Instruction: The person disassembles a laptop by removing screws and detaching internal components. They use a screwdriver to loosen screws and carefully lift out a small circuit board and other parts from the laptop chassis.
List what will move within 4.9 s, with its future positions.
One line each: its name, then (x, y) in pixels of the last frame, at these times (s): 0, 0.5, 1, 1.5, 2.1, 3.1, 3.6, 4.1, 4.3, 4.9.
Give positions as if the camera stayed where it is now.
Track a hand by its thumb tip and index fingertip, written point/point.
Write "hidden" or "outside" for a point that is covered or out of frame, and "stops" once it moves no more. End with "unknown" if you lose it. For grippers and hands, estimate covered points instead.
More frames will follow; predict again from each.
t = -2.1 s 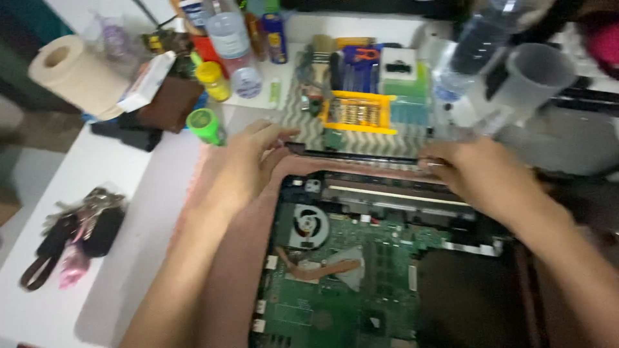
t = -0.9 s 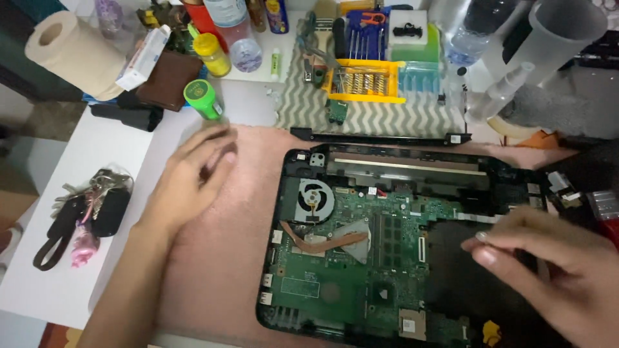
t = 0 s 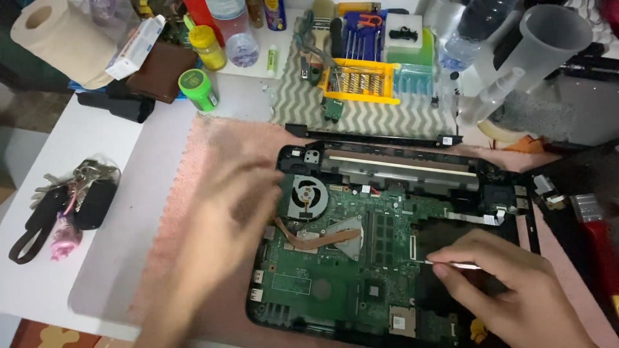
thin metal screwdriver: (447, 264) (455, 245) (452, 250) (440, 257) (435, 254) (433, 245) (442, 232) (439, 211) (438, 202) (374, 115)
green RAM stick: (383, 238) (383, 238) (383, 238) (383, 238) (383, 238) (383, 238) (383, 238) (383, 238) (397, 215) (357, 111)
left hand: (273, 193)/(281, 179) (388, 277)/(394, 212) (388, 274)/(388, 210) (388, 267)/(386, 216) (393, 270)/(389, 217) (391, 272)/(392, 212) (404, 274)/(407, 211) (411, 259)/(402, 192) (402, 244)/(389, 173) (360, 184)/(357, 182)
right hand: (439, 274)/(424, 259) (451, 255)/(443, 246) (437, 257)/(430, 244) (432, 270)/(422, 244) (434, 267)/(425, 244) (446, 255)/(435, 244) (457, 248)/(439, 227) (415, 244)/(409, 247) (413, 223)/(407, 220) (370, 125)/(366, 108)

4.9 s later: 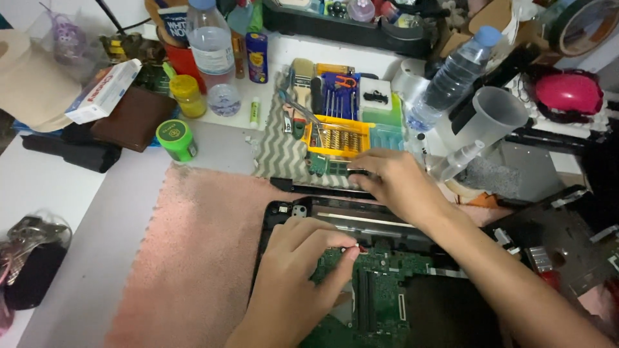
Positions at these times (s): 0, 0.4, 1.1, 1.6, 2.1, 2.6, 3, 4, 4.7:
thin metal screwdriver: (356, 171) (381, 174) (508, 262) (505, 261) (581, 250) (568, 238) (582, 234) (501, 254) (527, 274)
small USB port circuit board: (486, 252) (486, 252) (486, 252) (486, 252) (486, 252) (486, 252) (486, 252) hidden (472, 243)
white ribbon cable: (447, 273) (447, 273) (447, 273) (447, 273) (447, 273) (447, 273) (447, 273) (474, 262) (482, 264)
left hand: (356, 250)/(353, 247) (323, 224)/(325, 216) (331, 245)/(331, 239) (319, 243)/(318, 233) (317, 244)/(318, 228) (346, 255)/(348, 246) (439, 288)/(433, 271) (460, 270)/(453, 263) (476, 225)/(462, 223)
right hand: (353, 181)/(349, 164) (372, 175)/(361, 160) (479, 265)/(475, 253) (498, 261)/(491, 267) (579, 233)/(566, 226) (547, 237)/(555, 233) (557, 234)/(569, 244) (509, 259)/(501, 246) (524, 263)/(520, 249)

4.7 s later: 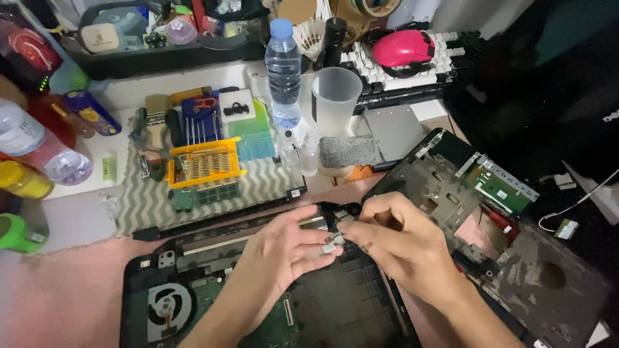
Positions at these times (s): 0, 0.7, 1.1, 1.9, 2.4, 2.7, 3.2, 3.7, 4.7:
thin metal screwdriver: (360, 244) (412, 240) (386, 248) (385, 248) (382, 249) (383, 252) (357, 206) (367, 245) hidden
small USB port circuit board: (324, 227) (309, 235) (311, 239) (315, 242) (313, 242) (315, 245) (306, 230) (292, 236) (44, 241)
white ribbon cable: (332, 246) (337, 259) (350, 272) (348, 282) (346, 283) (345, 279) (340, 262) (324, 265) (91, 210)
left hand: (291, 219)/(320, 209) (316, 247)/(304, 201) (319, 250)/(321, 226) (323, 255)/(328, 228) (321, 256)/(327, 230) (324, 259)/(328, 233) (313, 243)/(317, 218) (295, 249)/(302, 228) (34, 247)/(26, 228)
right hand: (361, 233)/(343, 224) (486, 209)/(384, 212) (359, 231)/(367, 259) (351, 235)/(367, 258) (347, 241)/(363, 257) (342, 245)/(357, 262) (363, 215)/(350, 238) (338, 251)/(343, 257) (101, 194)/(113, 199)

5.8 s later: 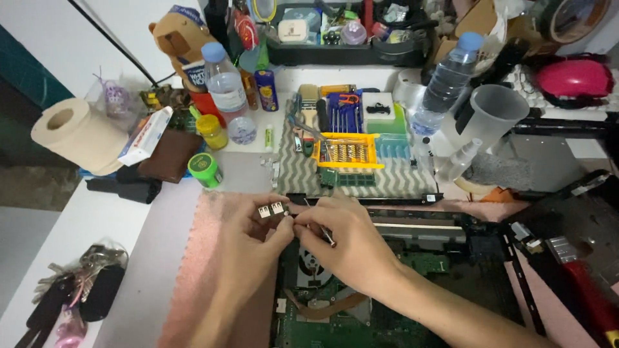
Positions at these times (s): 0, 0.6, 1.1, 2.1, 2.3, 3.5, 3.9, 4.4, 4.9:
thin metal screwdriver: (321, 227) (438, 179) (421, 183) (401, 177) (396, 175) (368, 178) (409, 178) (416, 180) (553, 281)
small USB port circuit board: (275, 210) (384, 177) (394, 178) (383, 174) (378, 172) hidden (381, 172) stops
left hand: (287, 218)/(286, 199) (303, 217)/(312, 213) (297, 216)/(307, 210) (293, 213)/(298, 207) (294, 212)/(298, 206) (324, 186)/(321, 163) (324, 184)/(321, 173) (334, 182)/(330, 169) (353, 253)/(352, 251)
right hand: (296, 230)/(291, 231) (409, 173)/(405, 178) (412, 177)/(419, 181) (389, 179)/(389, 169) (386, 178)/(384, 168) (358, 178)/(354, 173) (393, 178)/(388, 171) (390, 182)/(391, 176) (516, 279)/(510, 269)

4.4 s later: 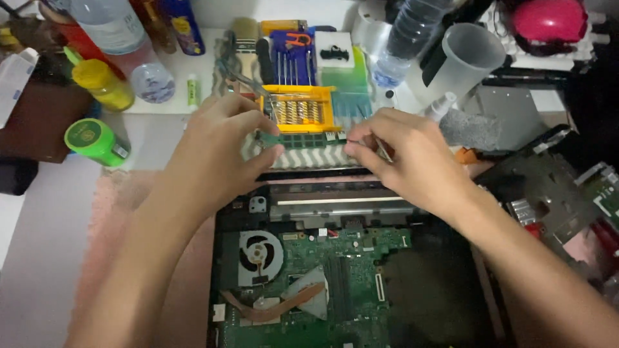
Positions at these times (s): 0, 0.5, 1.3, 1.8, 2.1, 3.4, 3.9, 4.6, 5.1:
thin metal screwdriver: (379, 148) (516, 256) hidden hidden hidden hidden hidden hidden hidden
laptop palm rest panel with touchpad: (571, 198) (571, 198) (571, 198) (571, 198) (571, 198) (571, 198) (571, 198) outside (600, 315)
red-handled paintbrush: (527, 222) (527, 222) (527, 222) (527, 222) (527, 222) (527, 222) (556, 228) outside outside
left hand: (279, 153)/(273, 136) (303, 245)/(303, 242) outside outside outside unknown
right hand: (348, 151)/(350, 143) (484, 257)/(477, 245) outside/(503, 326) outside (546, 316)/(551, 333) (583, 291)/(583, 278) (592, 259)/(580, 254) outside outside

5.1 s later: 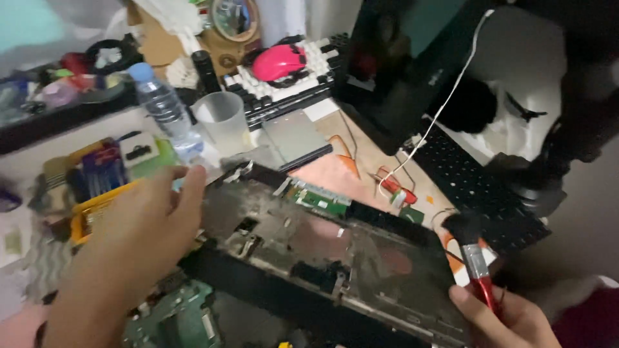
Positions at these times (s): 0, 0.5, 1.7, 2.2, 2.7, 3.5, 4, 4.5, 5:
laptop palm rest panel with touchpad: (324, 256) (227, 312) hidden (185, 318) stops
red-handled paintbrush: (483, 285) (393, 261) (299, 210) (303, 217) stops
red screwdriver with black cap: (397, 186) (397, 186) (397, 186) (397, 186) (400, 182) (116, 250) (65, 268) (73, 266) (77, 267)
left hand: (206, 172)/(194, 183) outside unknown
right hand: (455, 290)/(450, 290) (370, 279)/(372, 287) (294, 217)/(309, 230) (315, 208)/(315, 199) (390, 190)/(391, 168) (105, 270)/(83, 240) (55, 285)/(30, 262) (62, 283)/(40, 258) (65, 277)/(52, 259)

